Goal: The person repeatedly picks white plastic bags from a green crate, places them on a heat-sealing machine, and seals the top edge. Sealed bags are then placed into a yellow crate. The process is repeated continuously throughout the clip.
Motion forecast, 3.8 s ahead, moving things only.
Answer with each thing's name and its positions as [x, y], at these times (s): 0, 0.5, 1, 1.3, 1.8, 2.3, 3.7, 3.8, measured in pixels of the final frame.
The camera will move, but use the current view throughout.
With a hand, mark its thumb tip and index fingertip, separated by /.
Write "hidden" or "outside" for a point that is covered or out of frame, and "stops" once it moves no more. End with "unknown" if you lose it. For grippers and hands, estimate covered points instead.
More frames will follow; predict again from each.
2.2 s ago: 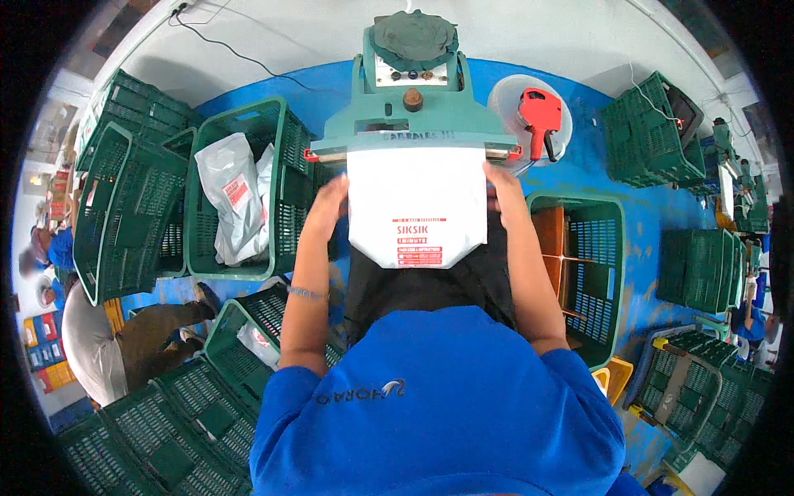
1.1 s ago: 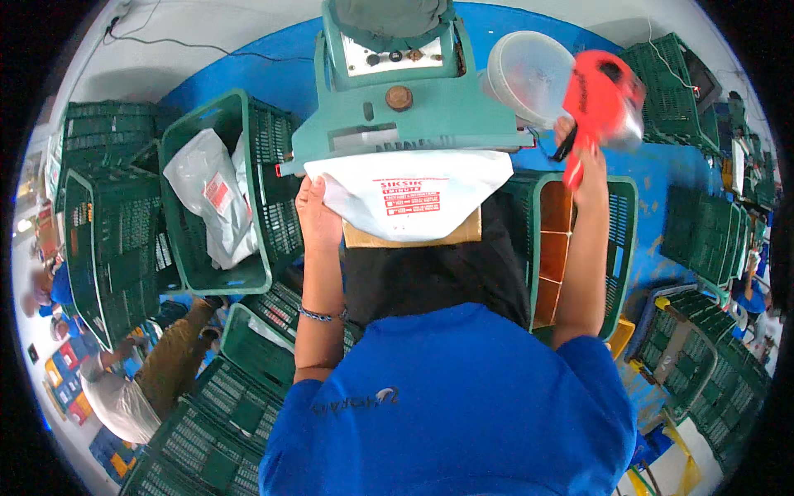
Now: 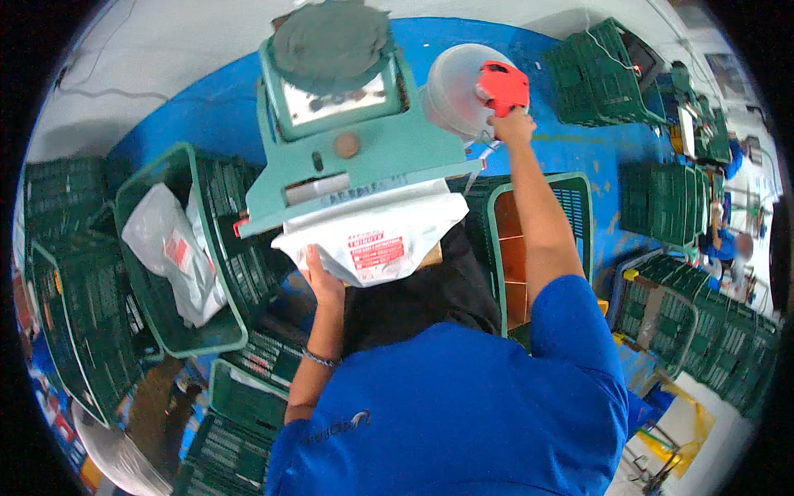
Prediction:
white plastic bag with red print: [372, 238] [418, 222] [398, 231] [392, 241] stops
green crate with brown dividers: [533, 248] [541, 246] [580, 228] [604, 228] [617, 216] stops
yellow crate of white bags: [585, 361] [585, 361] [585, 361] [585, 361] [564, 372] [559, 365] [553, 269] [555, 263]
left hand: [310, 248]/[305, 235] [356, 235]/[337, 233] [313, 276]/[314, 253] [299, 296]/[296, 281] [381, 66]/[388, 12] [314, 66]/[276, 28] [240, 307]/[234, 299] [237, 310]/[233, 302]
right hand: [492, 119]/[513, 114] [523, 286]/[533, 269] [583, 260]/[586, 259] [634, 244]/[645, 243] [546, 359]/[549, 360] [544, 360]/[542, 362] [546, 248]/[549, 248] [542, 236]/[546, 237]

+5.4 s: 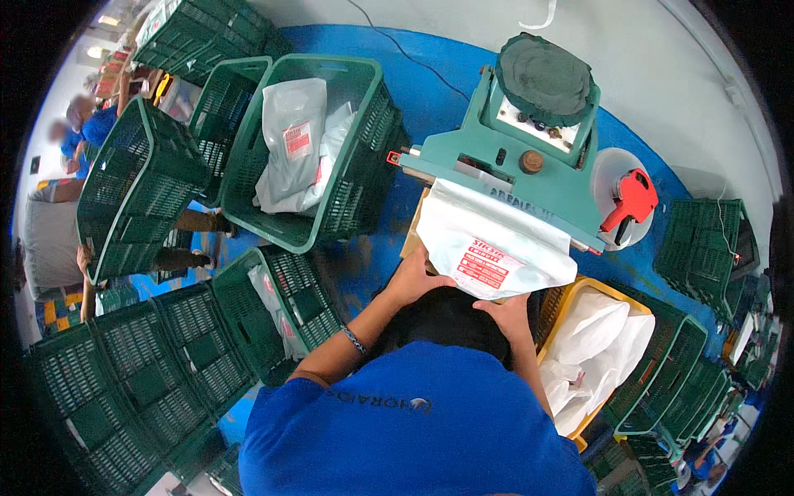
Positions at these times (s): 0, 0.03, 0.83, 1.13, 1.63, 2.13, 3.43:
white plastic bag with red print: [493, 246] [494, 245] [485, 219] [486, 215] [487, 223] [492, 223] [302, 170]
left hand: [456, 278]/[435, 236] [456, 278]/[436, 236] [458, 280]/[445, 245] [463, 281]/[451, 248] [415, 216]/[432, 203] [462, 178]/[473, 166] [232, 183]/[229, 180]
right hand: [477, 301]/[505, 264] [476, 302]/[505, 264] [535, 301]/[565, 282] [574, 248]/[590, 227] [595, 261]/[575, 248] [568, 268]/[562, 256] [629, 315]/[631, 316]

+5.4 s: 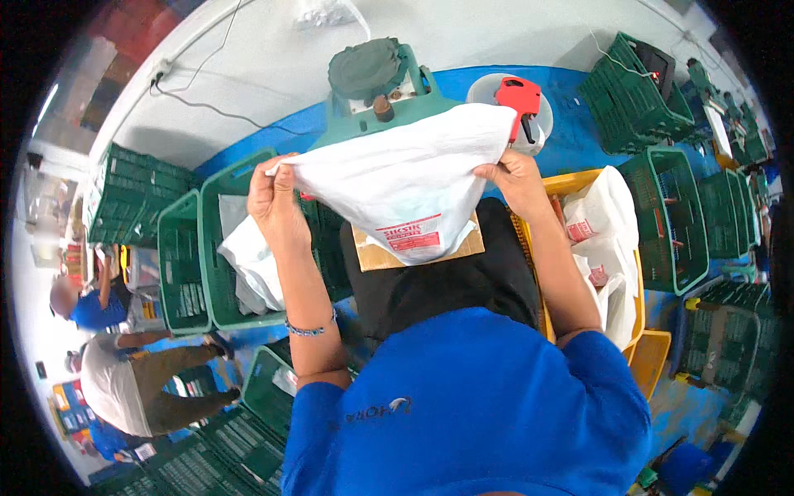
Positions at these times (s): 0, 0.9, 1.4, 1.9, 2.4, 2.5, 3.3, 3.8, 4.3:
white plastic bag with red print: [399, 184] [410, 223] [403, 219] [407, 231] [407, 229] [406, 222] [404, 201] [398, 206] [401, 208]
red label gun: [519, 99] [519, 99] [519, 99] [519, 99] [519, 99] [519, 99] [519, 99] [520, 104] [482, 250]
left hand: [289, 169]/[293, 162] [363, 232]/[364, 235] [344, 213]/[349, 208] [342, 202]/[347, 203] [335, 201]/[344, 206] [333, 214]/[350, 219] [359, 207]/[353, 200] [356, 208]/[354, 203] [362, 210]/[359, 203]
right hand: [475, 171]/[471, 158] [457, 204]/[456, 207] [462, 191]/[460, 194] [457, 172]/[463, 184] [458, 166]/[461, 173] [467, 175]/[465, 185] [508, 122]/[509, 125] [504, 115]/[508, 119] [474, 278]/[475, 255]

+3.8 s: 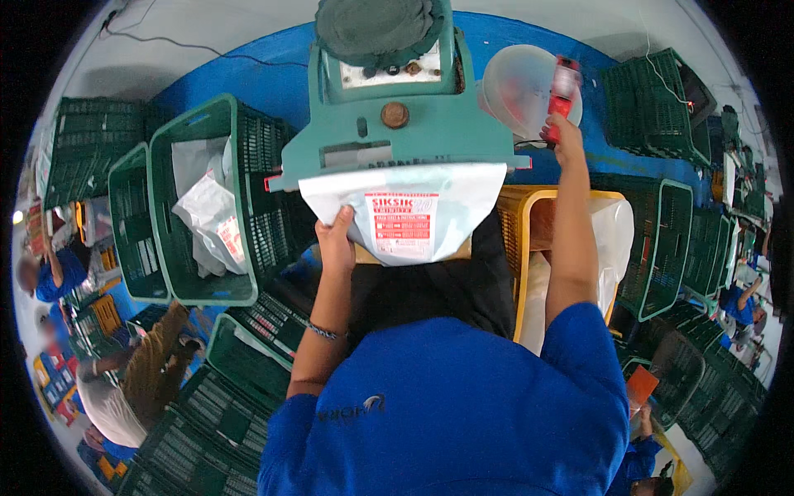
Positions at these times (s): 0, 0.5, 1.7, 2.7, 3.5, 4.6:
white plastic bag with red print: [403, 212] [408, 213] [402, 237] [409, 251] [463, 237] [428, 243]
red label gun: [562, 94] [488, 269] [545, 87] stops
left hand: [347, 208]/[345, 195] [355, 209]/[350, 195] [351, 245]/[341, 229] [361, 258]/[355, 242] [409, 248]/[409, 228] [426, 289]/[393, 258]
right hand: [550, 112]/[549, 113] [478, 316]/[485, 292] [536, 216]/[548, 199] [421, 293]/[437, 258] [484, 291]/[504, 244] [533, 255]/[541, 234]

